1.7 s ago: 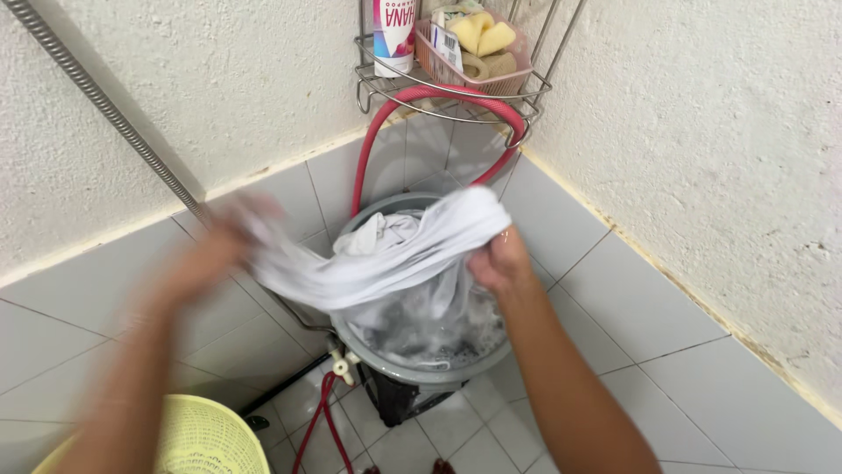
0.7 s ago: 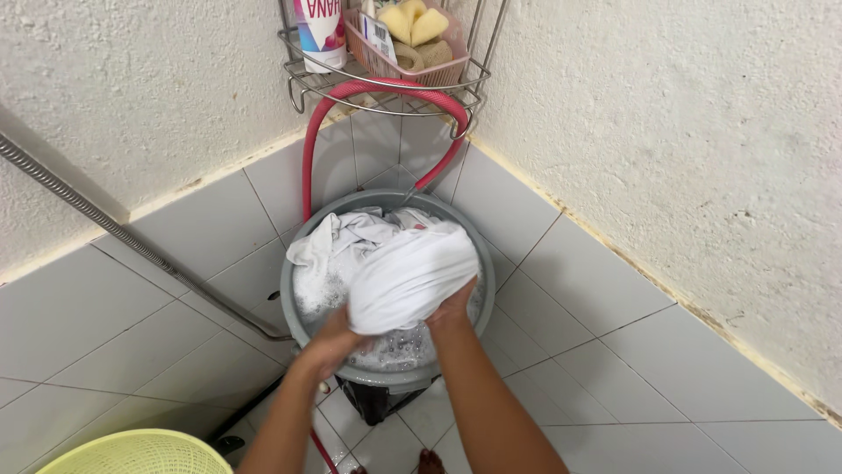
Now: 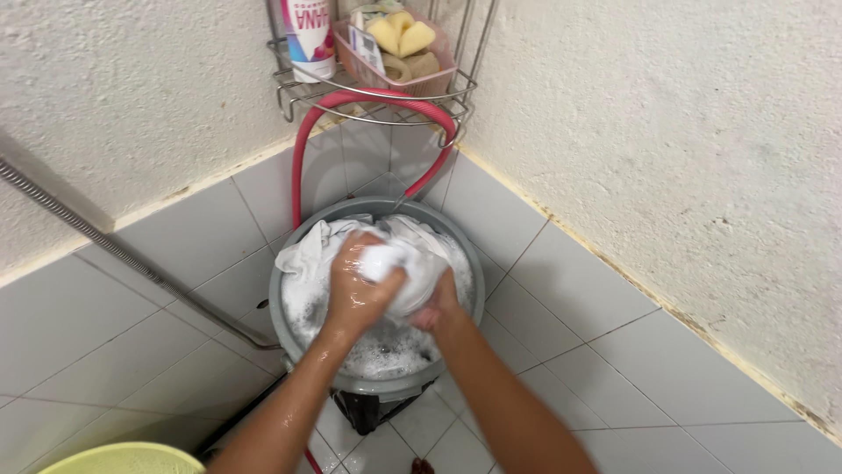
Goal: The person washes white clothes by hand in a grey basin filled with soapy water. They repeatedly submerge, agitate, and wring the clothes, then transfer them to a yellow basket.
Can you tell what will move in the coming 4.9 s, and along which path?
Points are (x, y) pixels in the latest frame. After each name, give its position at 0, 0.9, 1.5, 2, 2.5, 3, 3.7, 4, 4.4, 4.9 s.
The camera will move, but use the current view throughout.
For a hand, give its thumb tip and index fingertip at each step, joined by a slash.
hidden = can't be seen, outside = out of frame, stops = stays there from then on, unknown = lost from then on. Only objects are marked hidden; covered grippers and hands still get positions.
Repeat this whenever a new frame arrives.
white garment: (405, 273) (191, 248) outside stops
white shirt with black label: hidden hidden (404, 292) (401, 233) (401, 169) (386, 265) (415, 266) (398, 289) (399, 235) (383, 235)
left hand: (397, 269)/(384, 248) (230, 242)/(207, 204) outside (257, 371)/(256, 345) (373, 274)/(361, 268) (379, 190)/(361, 183) (362, 306)/(360, 293) (335, 273)/(329, 263) (330, 156)/(339, 126) (401, 301)/(370, 281)
right hand: (415, 252)/(385, 248) (345, 251)/(332, 235) (402, 306)/(403, 284) (441, 162)/(416, 161) (483, 45)/(447, 48) (396, 340)/(407, 299) (432, 204)/(425, 193) (456, 235)/(452, 234) (471, 179)/(461, 168) (380, 142)/(385, 144)

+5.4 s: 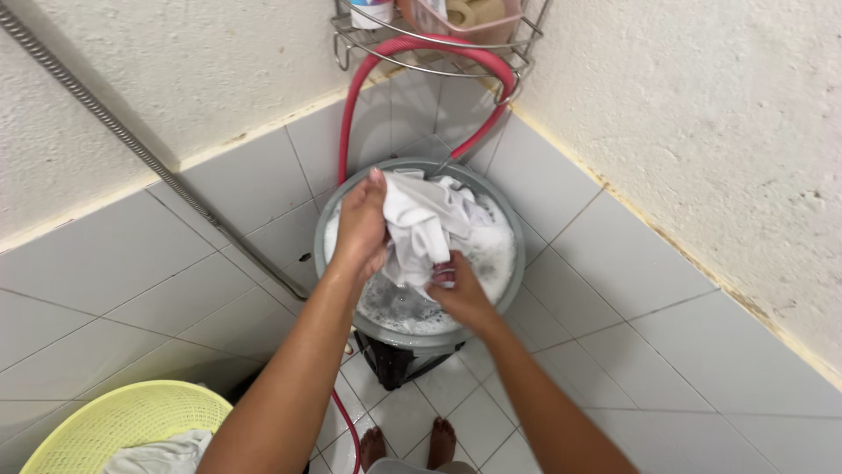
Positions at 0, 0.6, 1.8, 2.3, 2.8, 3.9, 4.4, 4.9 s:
white shirt with black label: (418, 230) (413, 219) (429, 250) (432, 245) (440, 265) (431, 273) (449, 128) (443, 176)
left hand: (376, 169)/(399, 182) (385, 206)/(379, 200) (402, 225)/(414, 190) (423, 212)/(425, 192) (365, 237)/(383, 222) (378, 274)/(386, 269) outside (373, 66)/(394, 52)
right hand: (426, 286)/(438, 262) (463, 200)/(460, 200) (471, 230)/(466, 219) (425, 252)/(427, 244) (526, 255)/(506, 234) (482, 285)/(478, 277) (621, 0)/outside (597, 72)/(560, 42)

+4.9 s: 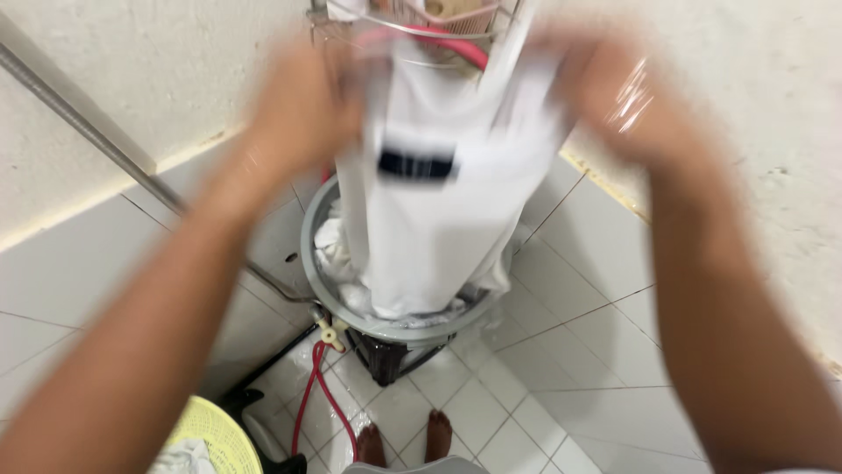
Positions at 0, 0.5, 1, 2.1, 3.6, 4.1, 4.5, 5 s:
white shirt with black label: (432, 191) (414, 293) (421, 332) (424, 179) (314, 177) (442, 196) (405, 245) (429, 263)
left hand: (358, 85)/(378, 71) (386, 334)/(395, 303) (385, 326)/(393, 313) (331, 121)/(355, 95) outside (441, 266)/(399, 230) (391, 195)/(385, 176) (409, 287)/(407, 274)
right hand: (577, 88)/(540, 59) (434, 320)/(433, 301) (456, 307)/(454, 306) (542, 105)/(521, 70) (484, 186)/(475, 169) (501, 148)/(469, 132) (469, 275)/(450, 256) (497, 223)/(461, 201)

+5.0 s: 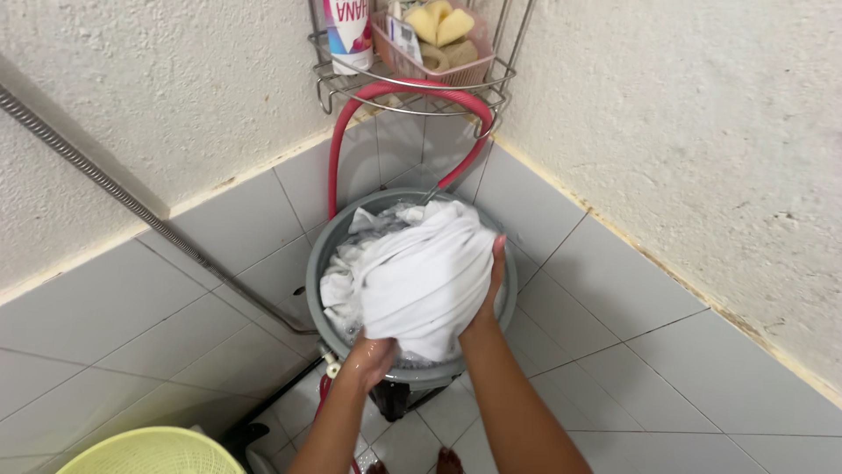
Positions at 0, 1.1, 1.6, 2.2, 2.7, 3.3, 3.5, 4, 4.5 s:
white shirt with black label: (424, 283) (412, 286) (428, 310) (446, 279) (97, 398) outside stops
yellow plastic basket: (151, 456) (151, 456) (151, 456) (151, 456) (151, 456) outside outside outside (153, 457)
left hand: (402, 307)/(402, 294) (405, 266)/(402, 254) (449, 363)/(466, 344) (426, 327)/(439, 295) outside outside outside outside (353, 323)/(360, 301)
right hand: (483, 244)/(451, 223) (454, 260)/(426, 259) (383, 263)/(368, 250) (396, 227)/(391, 222) (91, 318)/(106, 337) (296, 459)/(304, 422) (302, 461)/(306, 449) (292, 460)/(294, 459) (426, 355)/(433, 333)

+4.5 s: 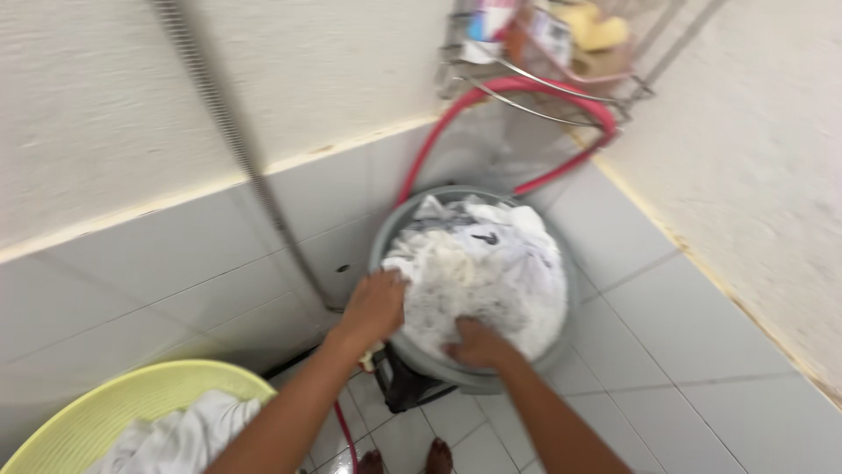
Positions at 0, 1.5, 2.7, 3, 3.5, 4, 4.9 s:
small off-white cloth: (524, 224) (524, 224) (524, 224) (547, 248) (675, 162) (524, 276) (567, 272)
left hand: (392, 302)/(402, 282) (418, 255)/(426, 231) (466, 362)/(451, 364) (409, 328)/(408, 322) (497, 244)/(488, 231) (434, 302)/(440, 266) (445, 275)/(437, 273)
right hand: (451, 348)/(459, 328) (477, 278)/(472, 257) (485, 254)/(491, 240) (500, 256)/(507, 259) (642, 81)/(627, 109) (502, 291)/(515, 260) (508, 204)/(510, 201)

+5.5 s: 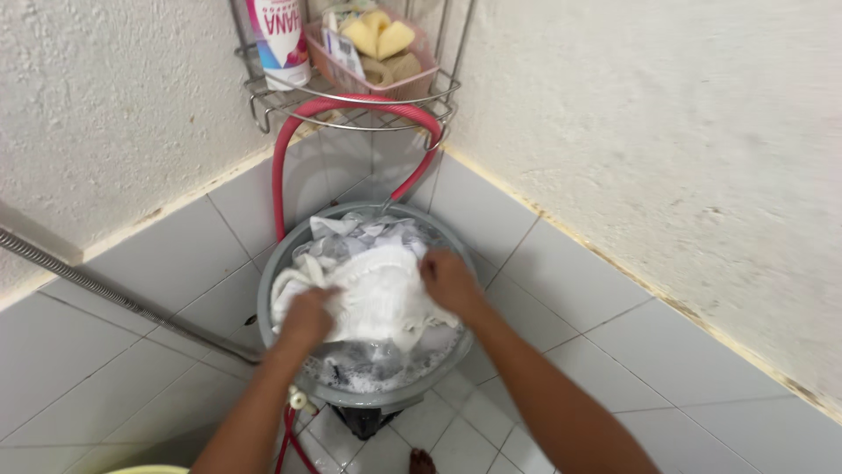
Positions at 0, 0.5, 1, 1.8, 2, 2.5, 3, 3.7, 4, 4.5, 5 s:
small off-white cloth: (382, 296) (377, 297) (288, 290) (393, 298) (386, 318) (407, 200) (359, 315) (408, 285) (370, 312) (341, 300) (50, 456)
left hand: (327, 313)/(341, 287) (375, 359)/(372, 361) (364, 319)/(363, 294) (371, 346)/(378, 341) (372, 353)/(378, 349) (402, 128)/(407, 92) (386, 329)/(348, 278) (383, 322)/(377, 294) (363, 270)/(387, 264) (434, 343)/(444, 319) (119, 423)/(84, 422)
right hand: (420, 272)/(422, 271) (407, 351)/(406, 323) (438, 262)/(429, 220) (405, 332)/(397, 306) (393, 352)/(389, 331) (396, 306)/(413, 256) (420, 237)/(405, 222) (457, 242)/(435, 228) (423, 267)/(406, 262) (400, 272)/(391, 280) (384, 227)/(376, 223)

